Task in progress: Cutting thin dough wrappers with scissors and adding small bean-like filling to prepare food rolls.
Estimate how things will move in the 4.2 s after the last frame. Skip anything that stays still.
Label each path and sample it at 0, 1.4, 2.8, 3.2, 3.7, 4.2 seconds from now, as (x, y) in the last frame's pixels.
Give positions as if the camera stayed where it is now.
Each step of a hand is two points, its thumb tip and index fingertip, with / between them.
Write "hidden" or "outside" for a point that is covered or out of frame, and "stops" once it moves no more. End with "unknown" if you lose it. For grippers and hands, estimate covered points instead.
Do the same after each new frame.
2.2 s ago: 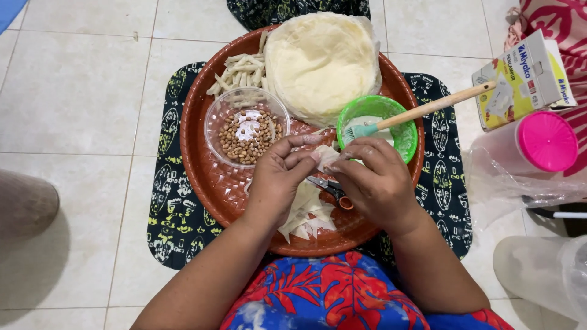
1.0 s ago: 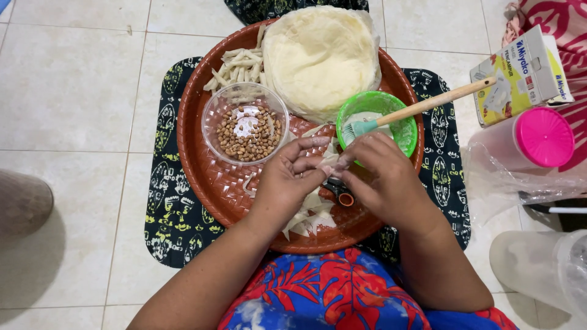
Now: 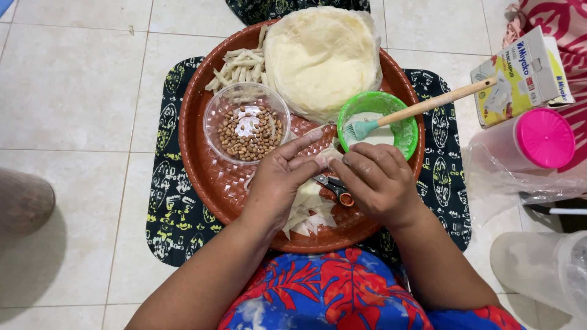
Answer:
small piece of dough wrapper: (328, 158) (329, 164) (344, 168) (332, 155) (327, 148) (332, 127)
green plastic bowl of white paste: (378, 127) (378, 127) (378, 127) (378, 127) (378, 127) (359, 139)
left hand: (322, 166)/(317, 135) (321, 173)/(318, 142) (348, 180)/(341, 166) (337, 163)/(332, 153) (327, 150)/(324, 143) (336, 131)/(322, 112)
right hand: (338, 164)/(333, 163) (337, 165)/(338, 165) (346, 171)/(351, 168) (340, 166)/(336, 157) (416, 140)/(426, 129) (395, 146)/(409, 135)

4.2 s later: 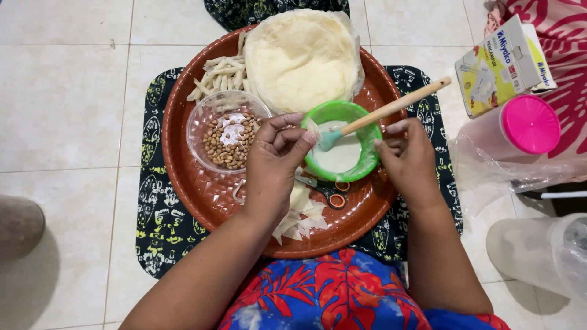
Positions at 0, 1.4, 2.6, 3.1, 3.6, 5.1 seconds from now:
small piece of dough wrapper: (312, 132) (320, 137) (327, 137) (326, 136) (323, 138) (319, 139)
teal silicone brush with wooden handle: (383, 112) (447, 163) (477, 176) (458, 184) (456, 195) (409, 120)
left hand: (315, 136)/(301, 117) (312, 146)/(302, 121) (323, 152)/(315, 132) (322, 154)/(316, 132) (321, 152)/(313, 132) (318, 147)/(307, 122)
right hand: (381, 144)/(394, 132) (429, 164)/(463, 150) (464, 178)/(504, 169) (426, 191)/(457, 174) (430, 202)/(466, 186) (421, 110)/(429, 103)

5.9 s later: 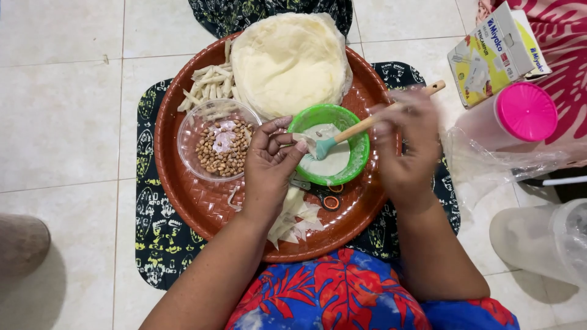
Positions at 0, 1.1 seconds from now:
right hand: (378, 120)/(371, 116) (314, 155)/(314, 152)

